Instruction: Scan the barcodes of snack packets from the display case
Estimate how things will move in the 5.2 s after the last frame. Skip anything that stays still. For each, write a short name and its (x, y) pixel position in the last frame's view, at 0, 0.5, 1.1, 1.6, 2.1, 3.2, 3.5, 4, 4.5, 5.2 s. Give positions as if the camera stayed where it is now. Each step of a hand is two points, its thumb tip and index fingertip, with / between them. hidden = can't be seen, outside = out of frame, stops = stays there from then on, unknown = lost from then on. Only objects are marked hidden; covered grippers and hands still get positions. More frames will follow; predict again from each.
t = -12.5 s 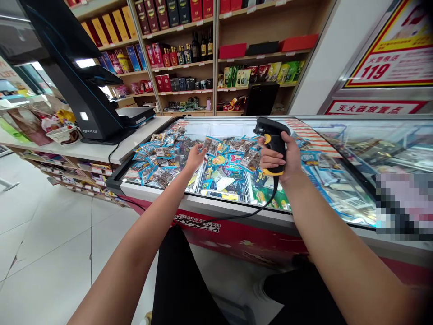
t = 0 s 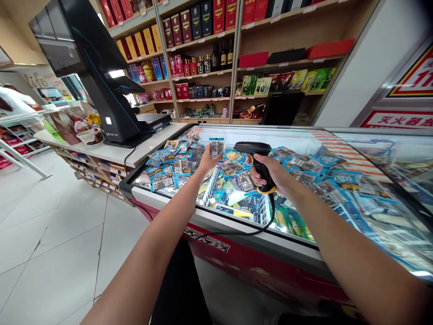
blue-edged snack packet: (216, 148) (217, 148) (222, 150) (223, 152) (223, 151) (224, 153) (217, 149) (209, 148) (216, 149) (227, 150)
left hand: (222, 155)/(215, 145) (221, 155)/(217, 146) (221, 158)/(221, 148) (224, 159)/(223, 151) (224, 158)/(223, 150) (226, 159)/(225, 149) (219, 156)/(215, 147) (216, 152)/(208, 143) unknown
right hand: (248, 153)/(257, 168) (254, 151)/(254, 162) (251, 153)/(250, 163) (250, 153)/(248, 164) (249, 153)/(248, 165) (248, 153)/(248, 165) (248, 153)/(248, 164) (249, 153)/(248, 164) (247, 154)/(246, 165) (244, 155)/(245, 166)

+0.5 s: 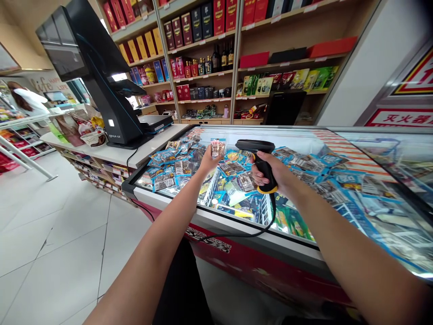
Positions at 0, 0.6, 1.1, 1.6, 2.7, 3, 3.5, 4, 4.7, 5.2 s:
black and yellow barcode scanner: (261, 161) (259, 162) (257, 163) (257, 164) (257, 163) (257, 163) (258, 163) (256, 163) (253, 162) (247, 161)
blue-edged snack packet: (218, 149) (222, 151) (224, 153) (223, 152) (225, 153) (218, 150) (210, 149) (216, 149) (227, 151) (224, 147)
left hand: (222, 155)/(218, 147) (222, 158)/(222, 148) (225, 159)/(224, 151) (225, 159)/(223, 151) (226, 159)/(225, 150) (220, 156)/(216, 147) (217, 152)/(208, 143) unknown
right hand: (253, 152)/(254, 162) (250, 153)/(250, 163) (249, 154)/(248, 165) (248, 154)/(248, 165) (247, 154)/(248, 165) (248, 154)/(248, 164) (249, 153)/(248, 164) (247, 154)/(246, 165) (243, 155)/(245, 167) (234, 162)/(242, 172)

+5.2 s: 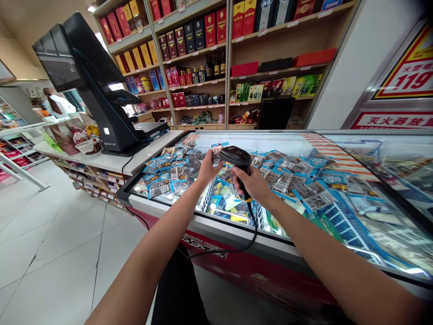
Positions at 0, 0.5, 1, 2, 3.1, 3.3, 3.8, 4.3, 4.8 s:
black and yellow barcode scanner: (238, 165) (231, 168) (231, 166) (266, 157) (244, 161) (243, 162) (243, 162) (242, 161) (262, 159)
blue-edged snack packet: hidden hidden hidden hidden (229, 140) (229, 141) (232, 141) (228, 140) (221, 165)
left hand: (222, 162)/(219, 156) (227, 161)/(223, 151) (225, 161)/(221, 154) (193, 171)/(187, 166) (231, 153)/(229, 146) (232, 156)/(230, 149) (235, 153)/(233, 146) (229, 154)/(226, 143) (220, 161)/(216, 161)
right hand: (227, 167)/(235, 176) (220, 175)/(228, 183) (219, 173)/(229, 180) (259, 151)/(258, 157) (232, 162)/(240, 172) (230, 162)/(238, 173) (230, 163)/(238, 175) (229, 165)/(237, 174) (252, 150)/(254, 159)

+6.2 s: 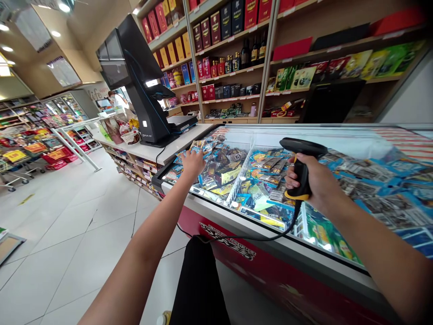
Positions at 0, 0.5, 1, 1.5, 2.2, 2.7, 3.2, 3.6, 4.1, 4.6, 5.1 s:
black and yellow barcode scanner: (302, 162) (294, 164) (279, 171) (291, 167) (295, 165) (295, 165) (290, 170) (286, 169) (291, 166) stops
blue-edged snack packet: hidden hidden hidden hidden hidden (222, 152) (234, 154) (245, 147) (247, 149) (242, 161) hidden
left hand: (201, 160)/(202, 156) (233, 142)/(233, 136) (230, 143)/(227, 140) (238, 149)/(235, 147) (226, 158)/(221, 152) (230, 157)/(226, 159) (235, 160)/(229, 152) (243, 157)/(244, 149) (245, 159)/(247, 152) (245, 165)/(240, 158) (261, 166)/(252, 159)
right hand: (288, 155)/(290, 161) (278, 158)/(281, 166) (262, 167)/(273, 179) (275, 158)/(279, 168) (282, 157)/(284, 166) (282, 157)/(284, 165) (275, 161)/(278, 170) (274, 161)/(275, 170) (278, 158)/(280, 169) stops

